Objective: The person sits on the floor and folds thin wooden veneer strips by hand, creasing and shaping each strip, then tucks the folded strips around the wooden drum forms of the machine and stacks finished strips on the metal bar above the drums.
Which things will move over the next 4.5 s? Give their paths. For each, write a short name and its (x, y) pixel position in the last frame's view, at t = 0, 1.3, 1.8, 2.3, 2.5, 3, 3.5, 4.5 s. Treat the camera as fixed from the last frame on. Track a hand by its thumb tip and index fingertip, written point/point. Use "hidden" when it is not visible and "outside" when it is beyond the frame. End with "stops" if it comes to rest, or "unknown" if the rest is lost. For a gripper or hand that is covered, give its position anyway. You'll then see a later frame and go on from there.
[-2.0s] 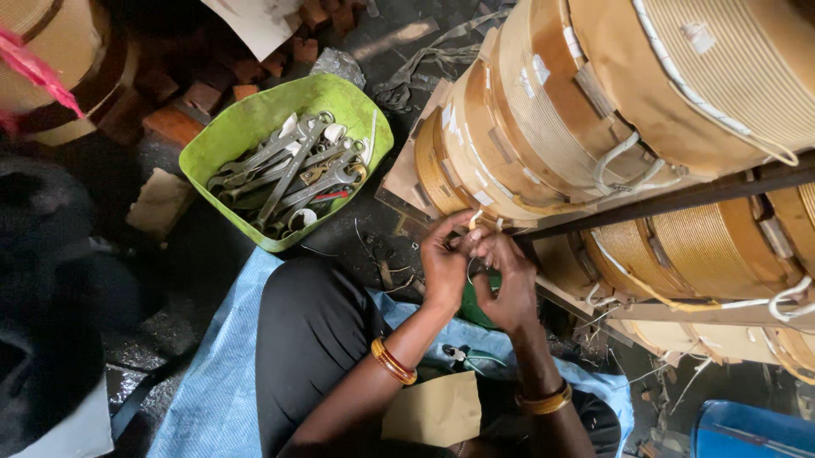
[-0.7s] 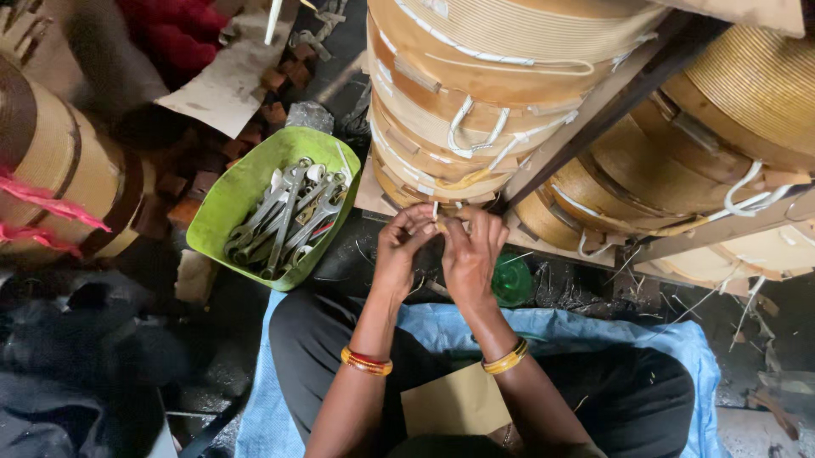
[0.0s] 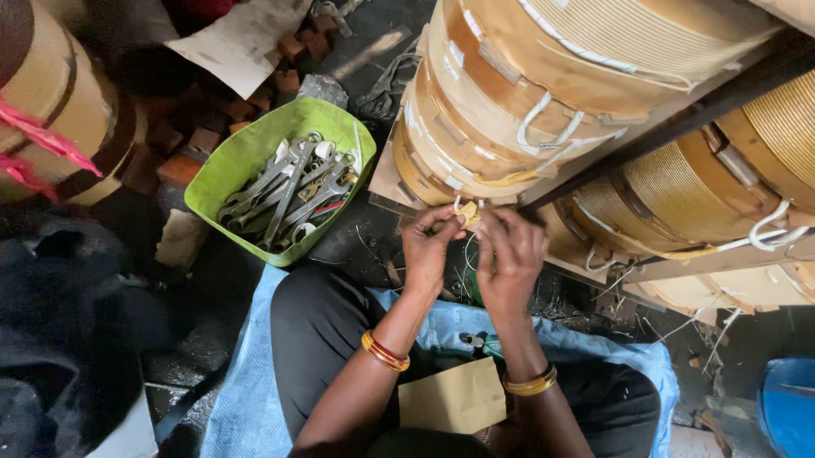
tan paper sheet / long strip: (452, 398) (452, 398) (452, 398) (462, 412) (474, 404) (567, 411) (613, 423) outside
small tan paper scrap: hidden hidden hidden hidden hidden hidden (486, 382) (465, 360)
left hand: (462, 214)/(459, 204) (430, 215)/(438, 227) (412, 206)/(423, 204) (448, 416)/(446, 374) (437, 405)/(451, 360) (520, 375)/(508, 368) (520, 332)/(508, 344) (572, 413)/(591, 424)
right hand: (486, 237)/(485, 213) (454, 219)/(458, 228) (527, 261)/(533, 237) (478, 388)/(493, 369) (490, 380)/(499, 361) (589, 408)/(584, 401) (633, 442)/(625, 438) outside

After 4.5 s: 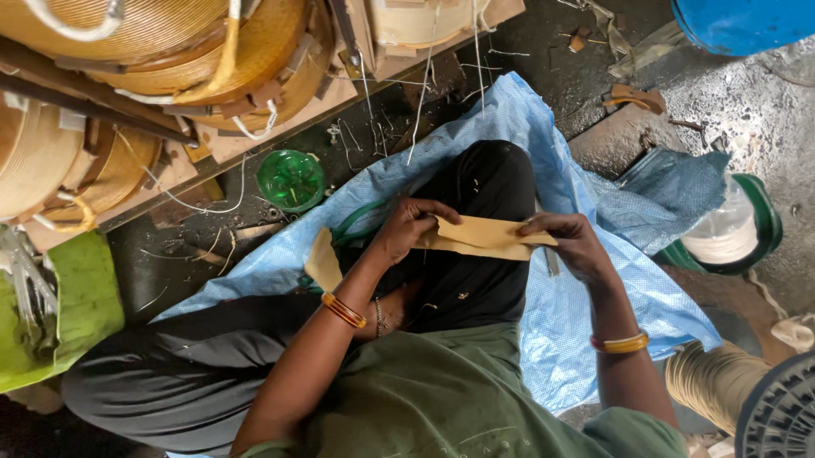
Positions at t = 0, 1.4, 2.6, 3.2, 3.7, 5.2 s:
tan paper sheet / long strip: (488, 237) (490, 237) (517, 228) (332, 276) (190, 308) outside
left hand: (437, 225)/(458, 220) (439, 246)/(457, 237) (462, 257)/(451, 235) (329, 306)/(320, 286) (246, 296)/(254, 281) (107, 293)/(85, 258)
right hand: (529, 238)/(520, 228) (541, 230)/(528, 230) (447, 240)/(439, 208) (433, 181)/(429, 157) (299, 204)/(278, 164) (174, 267)/(146, 279)

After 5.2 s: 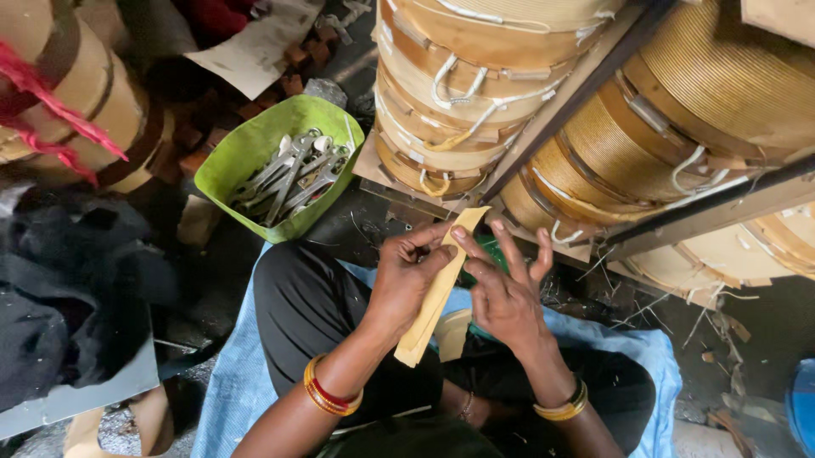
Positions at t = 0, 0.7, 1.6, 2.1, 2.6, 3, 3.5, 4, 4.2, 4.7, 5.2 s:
tan paper sheet / long strip: (441, 286) (456, 253) (449, 186) (445, 162) (473, 153) (486, 142) (469, 97) (490, 114) (485, 109) (418, 33) (434, 21)
left hand: (455, 253)/(462, 228) (467, 223)/(461, 179) (453, 107)/(459, 75) (448, 86)/(440, 61) (447, 83)/(441, 64) (441, 114)/(461, 90) (464, 106)/(454, 88) (447, 120)/(453, 80) (451, 135)/(461, 87) (473, 89)/(439, 85) (458, 130)/(449, 97)
right hand: (480, 270)/(473, 265) (479, 218)/(475, 211) (453, 137)/(440, 130) (452, 102)/(441, 79) (450, 134)/(437, 118) (467, 123)/(452, 94) (463, 110)/(452, 112) (498, 131)/(489, 130) (490, 101)/(488, 113) (508, 103)/(488, 77) (476, 98)/(459, 72)

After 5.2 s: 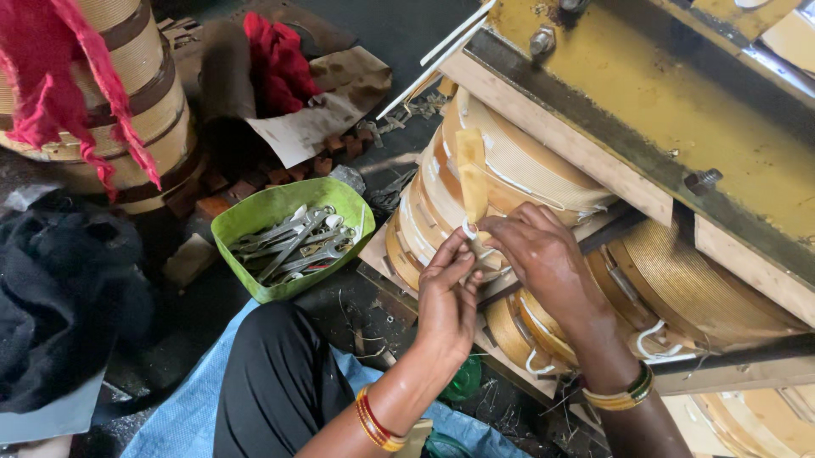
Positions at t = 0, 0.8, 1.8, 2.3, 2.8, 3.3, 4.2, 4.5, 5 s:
tan paper sheet / long strip: (472, 178) (480, 200) (460, 283) (444, 279) (430, 214) (498, 199) (477, 233) (446, 237) (456, 258)
left hand: (468, 258)/(465, 229) (475, 258)/(467, 242) (474, 276)/(460, 275) (453, 242)/(463, 264) (453, 226)/(456, 225) (467, 229)/(462, 230) (452, 233)/(458, 221) (442, 252)/(436, 239) (459, 266)/(448, 251)
right hand: (491, 241)/(482, 219) (503, 240)/(481, 224) (491, 245)/(474, 229) (464, 250)/(471, 228) (482, 241)/(488, 225) (473, 252)/(481, 226) (471, 239)/(467, 241) (479, 245)/(470, 242) (469, 244)/(465, 245)

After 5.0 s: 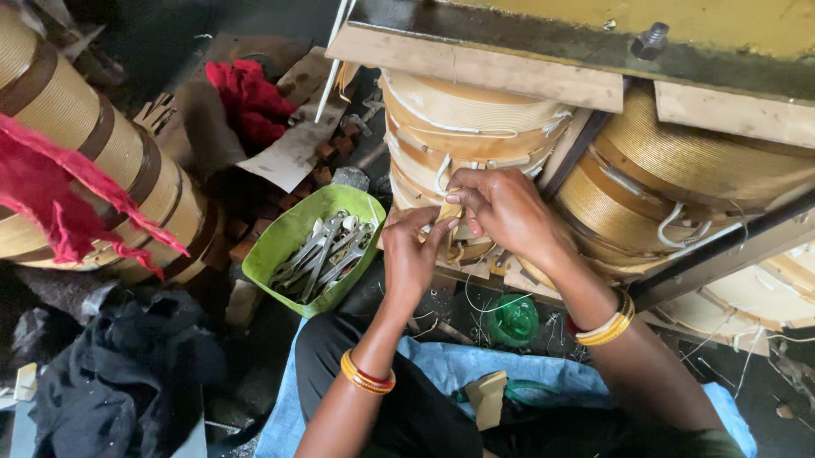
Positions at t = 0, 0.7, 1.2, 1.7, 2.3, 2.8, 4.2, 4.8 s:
tan paper sheet / long strip: (448, 214) (442, 230) (447, 166) (454, 180) (437, 213) (434, 192) stops
left hand: (454, 220)/(441, 210) (442, 213)/(435, 235) (444, 180)/(445, 181) (433, 191)/(441, 181) (444, 210)/(427, 207) (423, 173)/(439, 181) (436, 184)/(444, 177) (428, 178)/(423, 176)
right hand: (453, 196)/(451, 198) (466, 205)/(455, 181) (462, 188)/(492, 167) (442, 196)/(449, 180) (480, 208)/(459, 185) (449, 197)/(456, 194) (442, 214)/(440, 177) (497, 331)/(509, 302)

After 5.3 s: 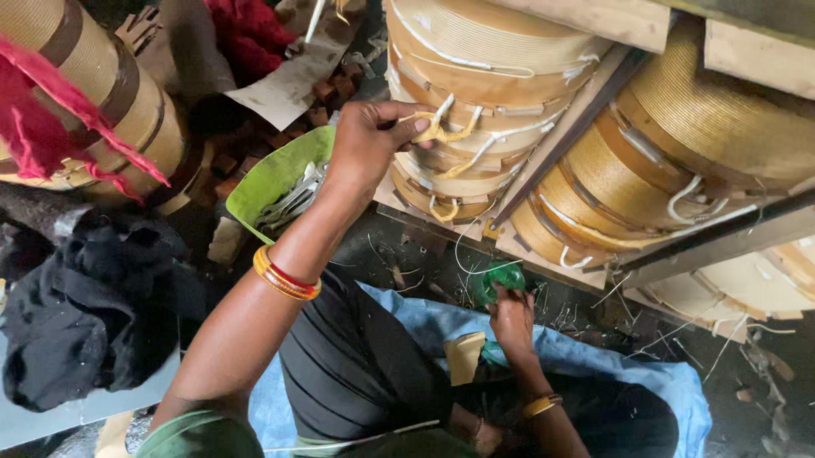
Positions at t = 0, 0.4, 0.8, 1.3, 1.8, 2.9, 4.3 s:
tan paper sheet / long strip: (439, 131) (442, 130) (436, 128) (438, 120) (461, 122) (473, 133) (456, 142)
left hand: (426, 121)/(430, 112) (423, 117)/(426, 121) (422, 115)/(429, 119) (397, 99)/(409, 124) (447, 130)/(470, 118) (462, 132)/(464, 121) (448, 133)/(446, 137)
right hand: (483, 297)/(489, 268) (492, 288)/(506, 257) (417, 165)/(428, 145) (433, 119)/(440, 121) (454, 119)/(459, 103) (485, 166)/(486, 152) (454, 151)/(461, 125)

